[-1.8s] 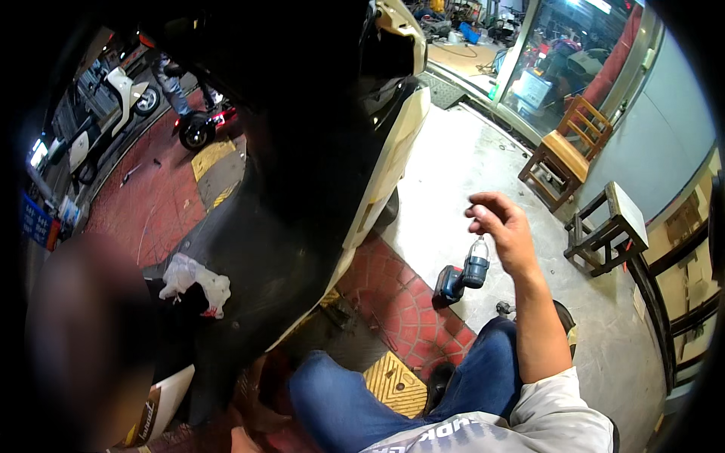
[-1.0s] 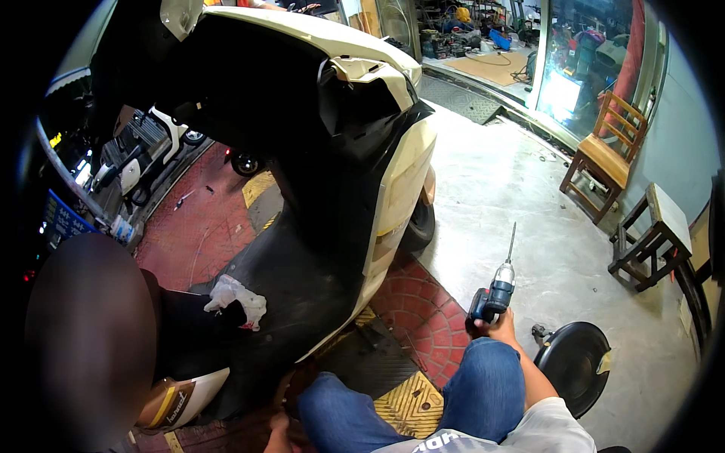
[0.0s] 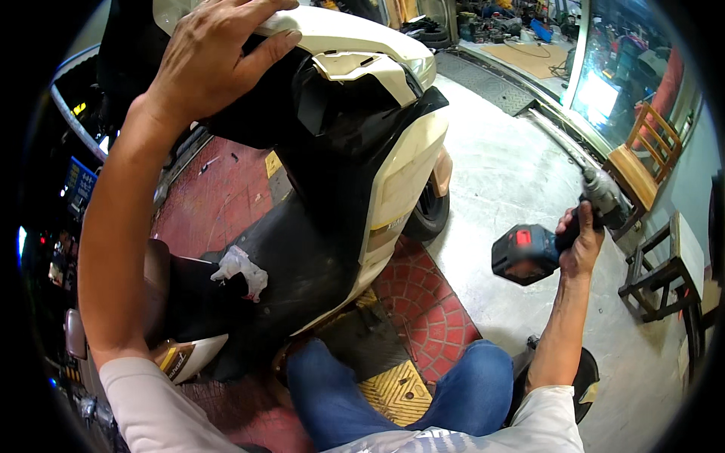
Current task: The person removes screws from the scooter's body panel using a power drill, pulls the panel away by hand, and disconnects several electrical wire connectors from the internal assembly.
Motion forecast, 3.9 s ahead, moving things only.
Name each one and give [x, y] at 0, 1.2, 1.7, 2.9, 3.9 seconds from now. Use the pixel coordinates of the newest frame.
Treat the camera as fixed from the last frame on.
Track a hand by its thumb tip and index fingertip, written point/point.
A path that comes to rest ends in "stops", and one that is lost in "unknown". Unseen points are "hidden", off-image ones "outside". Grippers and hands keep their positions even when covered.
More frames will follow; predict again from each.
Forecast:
blue cordless power drill with long bit: [570, 230] [475, 93] [473, 93] [467, 72] [472, 71]
left hand: [295, 36]/outside [271, 70]/[298, 6] [273, 82]/[301, 7] [266, 83]/[303, 9] [294, 60]/[301, 10]
right hand: [584, 202]/[576, 205] [472, 70]/[460, 86] [468, 74]/[459, 88] [443, 76]/[452, 75] [449, 71]/[451, 66]

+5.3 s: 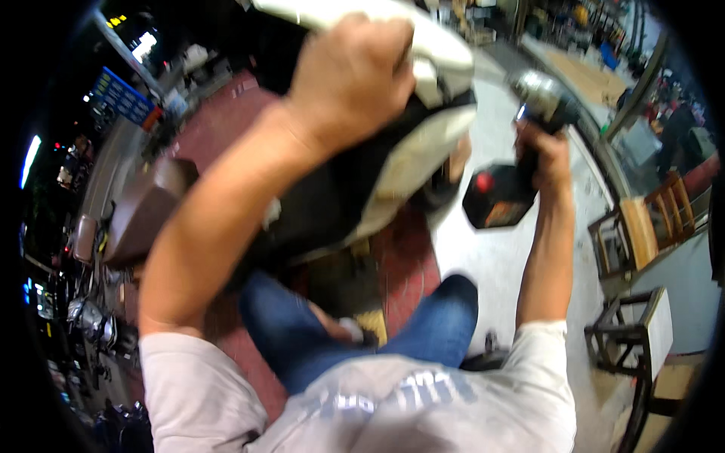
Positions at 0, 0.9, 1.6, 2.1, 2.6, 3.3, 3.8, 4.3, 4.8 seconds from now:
blue cordless power drill with long bit: [527, 147] [535, 294] [499, 269] [430, 266] [356, 219] [316, 199] [328, 210] [341, 210] [295, 185]
left hand: [406, 61]/[394, 52] [393, 262]/[392, 261] [448, 295]/[459, 260] [423, 307]/[432, 276] [345, 259]/[352, 246] [321, 236]/[319, 213] [319, 244]/[312, 219] [297, 227]/[303, 202] [293, 213]/[302, 189]
right hand: [519, 124]/[523, 126] [555, 284]/[554, 277] [512, 271]/[513, 257] [390, 292]/[447, 268] [374, 174]/[371, 161] [325, 134]/[334, 130] [344, 124]/[360, 115] [388, 122]/[394, 116] [400, 113]/[406, 93]

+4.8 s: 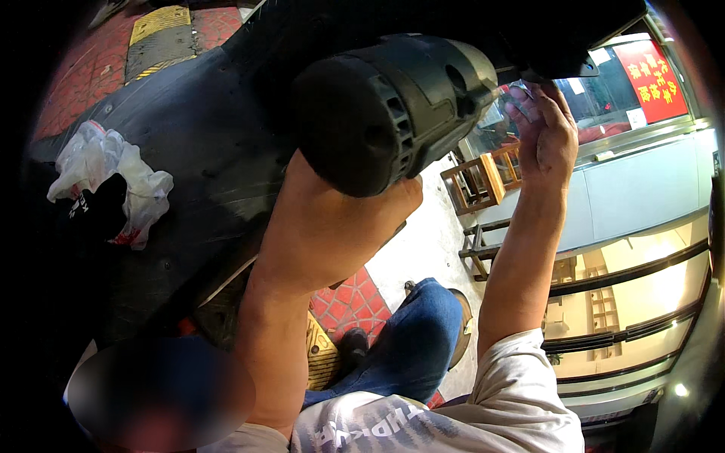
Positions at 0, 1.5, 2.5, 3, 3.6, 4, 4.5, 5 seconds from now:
blue cordless power drill with long bit: [391, 116] [377, 130] [361, 136] [370, 138] [366, 137] [371, 138] [379, 146] [363, 144]
left hand: [418, 186]/[403, 129] [406, 195]/[398, 145] [401, 210]/[400, 173] [404, 213]/[403, 182] [398, 209]/[398, 177] [406, 214]/[404, 179] [405, 222]/[408, 180] [393, 206]/[405, 183]
right hand: [542, 92]/[536, 74] [524, 93]/[491, 77] [521, 90]/[498, 73] [525, 84]/[500, 68] [519, 78]/[502, 64] [520, 78]/[502, 65] [521, 79]/[503, 65] [529, 102]/[499, 79]

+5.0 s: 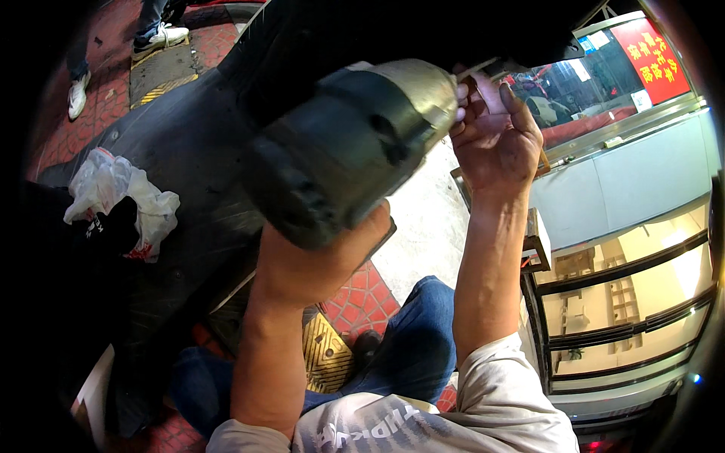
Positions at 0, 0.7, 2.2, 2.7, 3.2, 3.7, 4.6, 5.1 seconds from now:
blue cordless power drill with long bit: [351, 151] [435, 216] [440, 241] stops
left hand: [378, 210]/[387, 187] [427, 266]/[446, 222] [435, 16]/[416, 44] [371, 59]/[387, 58] [378, 71]/[396, 66] [397, 63]/[416, 61] [467, 64]/[478, 63] [468, 65]/[479, 66]
right hand: [517, 91]/[483, 70] [437, 302]/[473, 193] [464, 231]/[467, 222] [432, 156]/[434, 142] [455, 182]/[459, 171] [465, 165]/[466, 150] [523, 60]/[506, 58] [547, 61]/[533, 62]

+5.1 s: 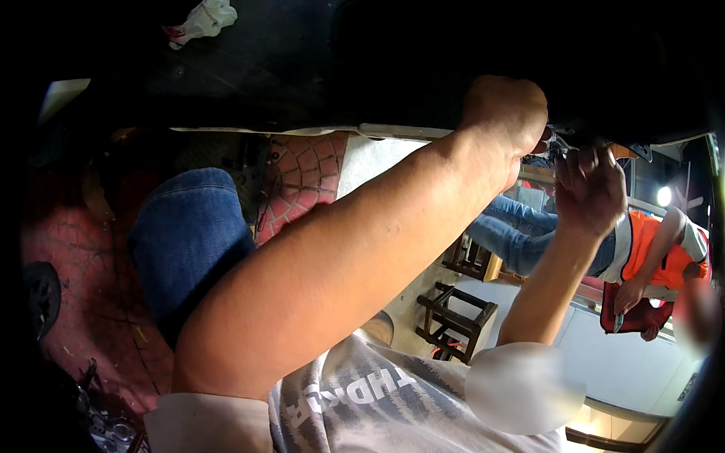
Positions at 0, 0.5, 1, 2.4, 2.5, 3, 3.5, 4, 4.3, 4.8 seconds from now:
blue cordless power drill with long bit: [398, 248] [398, 248] [398, 248] [398, 248] [398, 248] [404, 248] [407, 255] [410, 282] stops
left hand: [539, 98]/[547, 107] [505, 79]/[523, 101] [502, 84]/[517, 96] [303, 159]/[297, 163] [353, 149]/[350, 149] [585, 97]/[595, 80] [582, 100]/[590, 92] [625, 114]/[607, 81] [646, 76]/[617, 29] unknown
right hand: [609, 154]/[596, 143] [458, 262]/[479, 256] [497, 181]/[506, 176] [464, 259]/[459, 264] [449, 265]/[447, 268] [405, 236]/[415, 253] [406, 250]/[421, 241] [415, 279]/[424, 272] stops

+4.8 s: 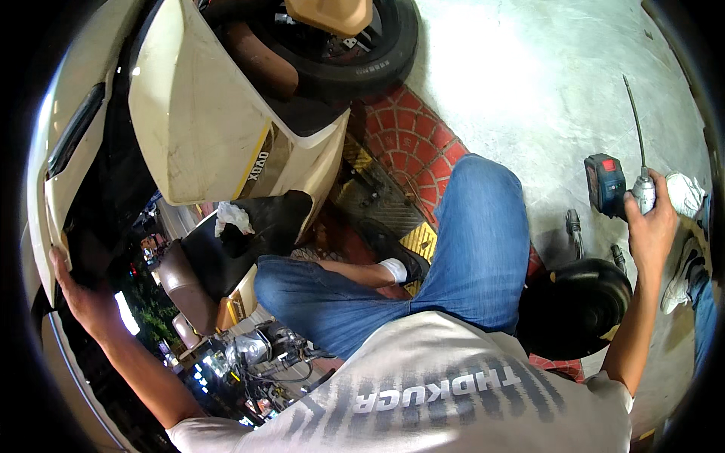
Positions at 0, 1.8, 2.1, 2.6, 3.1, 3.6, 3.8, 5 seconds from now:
left hand: [74, 258]/[60, 243] [65, 210]/[87, 194] [86, 229]/[122, 218] [129, 230]/[167, 222] [112, 318]/[125, 295] [109, 305]/[131, 298] [182, 355]/[201, 340] [49, 284]/[61, 304]

